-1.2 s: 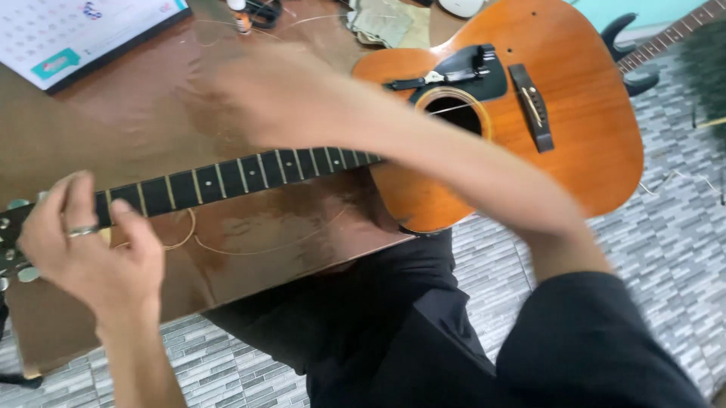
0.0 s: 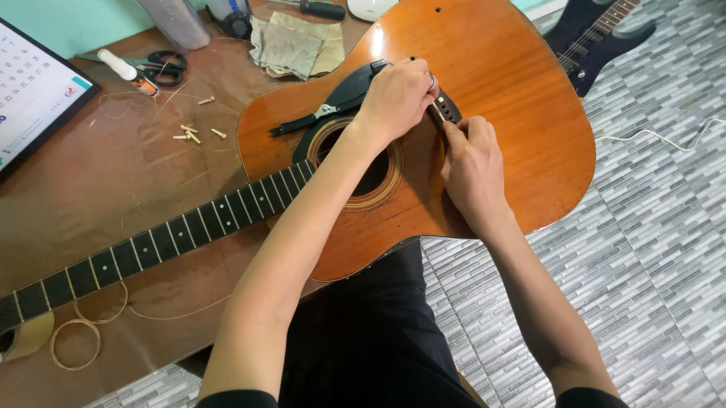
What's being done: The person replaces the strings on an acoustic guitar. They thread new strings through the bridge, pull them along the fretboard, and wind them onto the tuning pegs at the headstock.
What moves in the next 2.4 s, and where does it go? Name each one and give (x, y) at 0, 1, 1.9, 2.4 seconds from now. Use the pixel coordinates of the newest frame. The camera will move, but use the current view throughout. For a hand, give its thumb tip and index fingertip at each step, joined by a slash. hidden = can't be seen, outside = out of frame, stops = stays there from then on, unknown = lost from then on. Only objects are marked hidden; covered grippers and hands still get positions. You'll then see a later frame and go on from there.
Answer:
left hand: (430, 92)/(428, 98) (426, 94)/(430, 95) (425, 103)/(419, 110) (437, 97)/(421, 115)
right hand: (458, 141)/(448, 124) (447, 128)/(448, 125) (462, 135)/(455, 123) (452, 124)/(451, 126)

